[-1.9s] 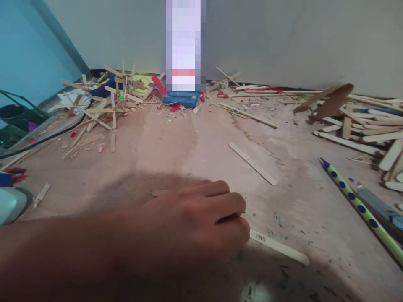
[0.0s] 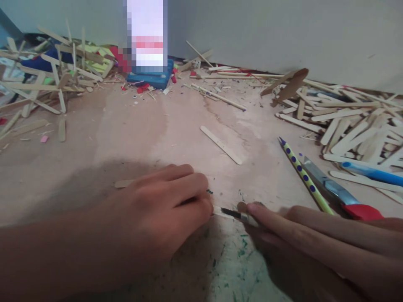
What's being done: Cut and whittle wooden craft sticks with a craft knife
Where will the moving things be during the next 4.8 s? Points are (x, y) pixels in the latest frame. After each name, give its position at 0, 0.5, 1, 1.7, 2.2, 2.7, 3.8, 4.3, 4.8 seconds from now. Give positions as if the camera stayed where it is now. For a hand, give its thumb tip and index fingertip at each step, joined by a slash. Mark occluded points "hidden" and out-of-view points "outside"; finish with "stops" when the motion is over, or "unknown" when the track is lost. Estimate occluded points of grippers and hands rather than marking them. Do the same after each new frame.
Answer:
craft knife with pale handle: hidden (254, 212) (262, 206) (248, 212) (247, 211) (252, 203) hidden (261, 234) (257, 232)
wooden craft stick with marked slot: (219, 212) (223, 212) (218, 200) (218, 207) (217, 206) (220, 206) (223, 218) stops
left hand: (202, 202)/(206, 218) (198, 204)/(203, 222) (208, 190)/(205, 206) (201, 193)/(203, 216) (190, 190)/(193, 221) (200, 191)/(197, 218) (195, 199)/(203, 225) (192, 198)/(193, 228) (192, 199)/(191, 229)

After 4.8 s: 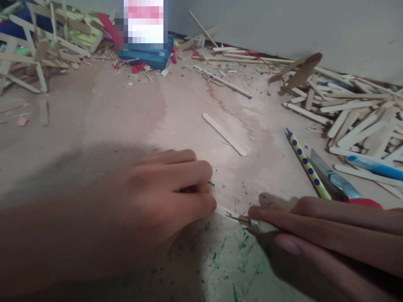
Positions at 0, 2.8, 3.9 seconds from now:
craft knife with pale handle: (261, 226) hidden (247, 205)
wooden craft stick with marked slot: (222, 211) (224, 206) (214, 200)
left hand: (193, 191)/(191, 222) (195, 190)/(204, 218) (199, 187)/(193, 214)

